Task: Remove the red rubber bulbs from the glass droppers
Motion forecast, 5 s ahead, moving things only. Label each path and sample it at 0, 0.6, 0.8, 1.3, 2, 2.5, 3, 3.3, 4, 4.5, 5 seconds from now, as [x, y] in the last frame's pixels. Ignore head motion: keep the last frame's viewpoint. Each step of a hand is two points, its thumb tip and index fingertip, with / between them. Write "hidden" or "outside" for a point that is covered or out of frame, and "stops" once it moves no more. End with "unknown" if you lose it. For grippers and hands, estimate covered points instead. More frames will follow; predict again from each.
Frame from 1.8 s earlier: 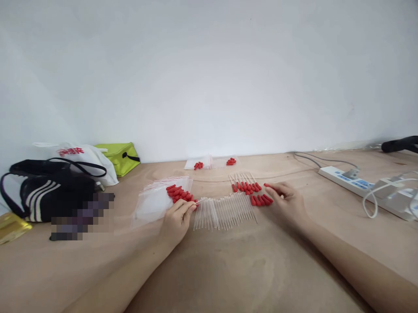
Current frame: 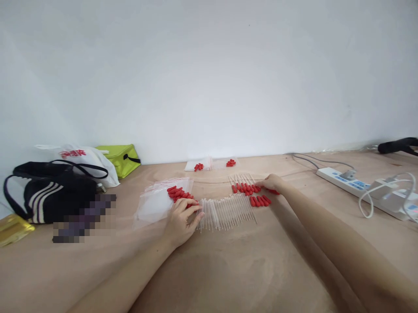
red rubber bulb: [258, 188] [265, 183] [252, 188] [232, 224] [237, 226] [271, 184] [266, 198] [268, 200] hidden hidden hidden
glass dropper tube: [252, 178] [258, 174] [242, 181] [219, 225] [222, 225] [206, 200] [223, 203] [224, 206] hidden hidden hidden
red rubber bulb: hidden hidden hidden hidden hidden hidden hidden hidden [251, 186] [250, 179] [235, 222]
glass dropper tube: hidden hidden hidden hidden hidden hidden hidden hidden [245, 179] [243, 169] [221, 222]
left hand: [201, 212]/[203, 209] [201, 213]/[204, 210] [203, 213]/[206, 203] [222, 224]/[220, 223] [213, 221]/[212, 225] [204, 204]/[211, 195] [226, 219]/[229, 201] [229, 231]/[228, 205] [218, 232]/[226, 220] [212, 223]/[219, 210] [216, 223]/[222, 216]
right hand: [256, 185]/[263, 188] [261, 179]/[263, 186] [254, 190]/[255, 195] [235, 224]/[231, 223] [243, 227]/[241, 230] [272, 186]/[271, 183] [259, 200]/[261, 201] [259, 198]/[261, 202] [247, 185]/[252, 190] [252, 182]/[253, 186] [244, 224]/[241, 225]

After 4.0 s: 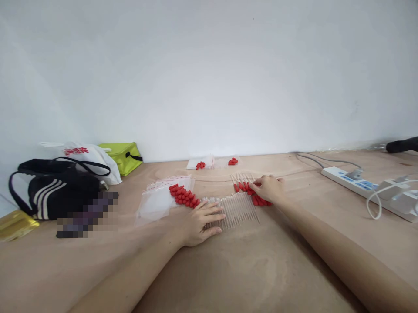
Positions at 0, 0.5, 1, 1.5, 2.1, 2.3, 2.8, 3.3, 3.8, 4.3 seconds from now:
red rubber bulb: [253, 185] [252, 178] [237, 221] [233, 221] [235, 225] [236, 226] [239, 227] [267, 185] [266, 193] [268, 197]
glass dropper tube: [247, 177] [244, 167] [222, 221] [221, 220] [223, 224] [224, 225] [226, 226] [210, 199] [225, 202] [223, 209]
left hand: [219, 231]/[227, 218] [214, 222]/[220, 209] [218, 222]/[223, 215] [224, 220]/[226, 221] [223, 222]/[225, 224] [223, 222]/[226, 224] [217, 221]/[221, 225] [202, 206]/[214, 198] [225, 216]/[231, 205] [234, 232]/[233, 215]
right hand: [249, 183]/[253, 189] [255, 181]/[255, 185] [246, 223]/[243, 224] [235, 223]/[232, 219] [240, 227]/[238, 229] [241, 228]/[238, 231] [248, 227]/[247, 231] [270, 191]/[265, 184] [265, 194]/[268, 195] [268, 192]/[268, 197]

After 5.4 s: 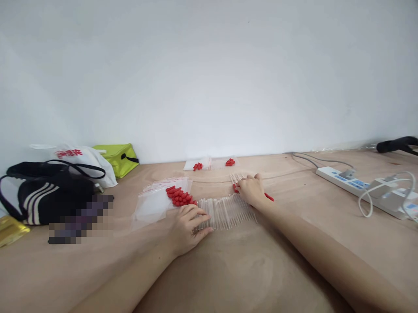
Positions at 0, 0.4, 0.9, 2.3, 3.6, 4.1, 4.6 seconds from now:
red rubber bulb: [237, 188] [236, 188] [239, 216] [232, 229] [267, 196] [268, 190] [273, 189]
glass dropper tube: [234, 178] [232, 179] [221, 205] [221, 227] [226, 209] [227, 212] hidden
left hand: [211, 227]/[212, 220] [211, 226]/[213, 220] [213, 220]/[218, 207] [218, 225]/[218, 229] [235, 233]/[228, 210] [208, 230]/[210, 217] [207, 228]/[209, 222]
right hand: [238, 185]/[241, 190] [237, 184]/[242, 189] [246, 219]/[245, 219] [236, 230]/[235, 232] [267, 192]/[269, 196] [263, 185]/[265, 190] [254, 184]/[258, 187]

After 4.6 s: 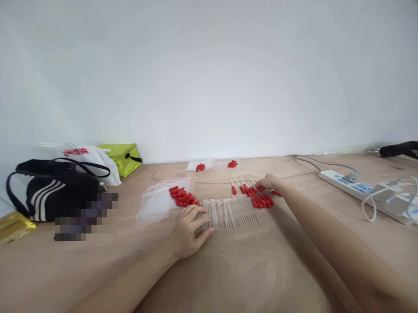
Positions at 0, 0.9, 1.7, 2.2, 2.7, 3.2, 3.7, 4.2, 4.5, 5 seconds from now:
red rubber bulb: [259, 189] [236, 221] [239, 227] [275, 185] [271, 195] [269, 199] hidden hidden hidden hidden
glass dropper tube: [252, 180] [222, 222] [224, 226] [214, 200] [222, 208] [222, 213] hidden hidden hidden hidden
left hand: [210, 228]/[212, 223] [217, 221]/[218, 223] [214, 222]/[216, 226] [210, 205]/[214, 200] [227, 219]/[223, 214] [232, 240]/[227, 213] [230, 238]/[224, 211] [230, 238]/[224, 207] unknown
right hand: [256, 186]/[260, 188] [236, 223]/[233, 220] [244, 227]/[241, 229] [276, 187]/[275, 186] [274, 189]/[275, 195] [278, 191]/[279, 193] [274, 192]/[276, 199] stops

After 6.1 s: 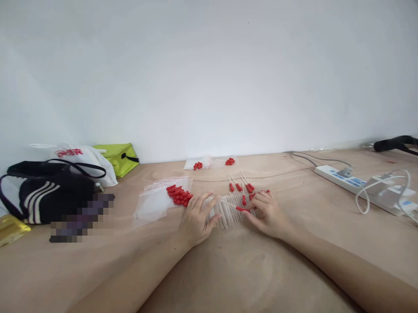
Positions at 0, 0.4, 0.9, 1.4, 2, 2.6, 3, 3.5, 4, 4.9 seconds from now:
red rubber bulb: [242, 210] [236, 219] [234, 223] [251, 208] [269, 186] [269, 190] [270, 192] hidden hidden hidden
glass dropper tube: [227, 203] [221, 218] [220, 222] [211, 212] [230, 198] [233, 206] hidden hidden hidden hidden
red rubber bulb: [244, 200] [244, 200] [244, 200] [244, 200] [244, 200] [244, 200] [244, 200] [244, 200] [240, 207] [229, 228]
glass dropper tube: [243, 188] [243, 188] [243, 188] [243, 188] [243, 188] [243, 188] [243, 188] hidden hidden [219, 226]
left hand: [218, 215]/[220, 198] [224, 218]/[225, 219] [223, 220]/[222, 224] [212, 214]/[213, 217] [227, 200]/[232, 200] [250, 232]/[241, 205] [237, 240]/[229, 208] [232, 228]/[223, 203] [225, 224]/[218, 202] [221, 231]/[225, 225]
right hand: [244, 210]/[249, 212] [236, 222]/[236, 216] [235, 225]/[237, 225] [251, 212]/[247, 212] [271, 187]/[272, 189] [269, 187]/[270, 190] [271, 183]/[272, 183] [238, 186]/[247, 193] unknown

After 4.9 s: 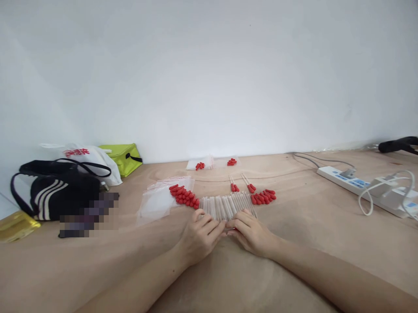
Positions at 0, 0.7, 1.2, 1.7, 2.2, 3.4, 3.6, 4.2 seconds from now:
red rubber bulb: [230, 226] [240, 223] [264, 185] [264, 191] [267, 189] hidden hidden hidden
glass dropper tube: [220, 225] [220, 225] [199, 196] [198, 206] [210, 213] [198, 212] hidden hidden
glass dropper with red bulb: hidden hidden hidden hidden [250, 184] [251, 182] [241, 179] [227, 224]
left hand: [222, 230]/[226, 225] [210, 226]/[211, 230] [194, 205]/[198, 198] [201, 209]/[203, 205] [205, 223]/[201, 218] [197, 207]/[192, 218] [192, 205]/[190, 202] [219, 227]/[222, 225]
right hand: [231, 231]/[228, 230] [239, 228]/[243, 229] [266, 189]/[265, 183] [262, 191]/[267, 194] [266, 187]/[268, 192] [249, 174]/[255, 178] [243, 182]/[246, 186] [232, 225]/[229, 222]

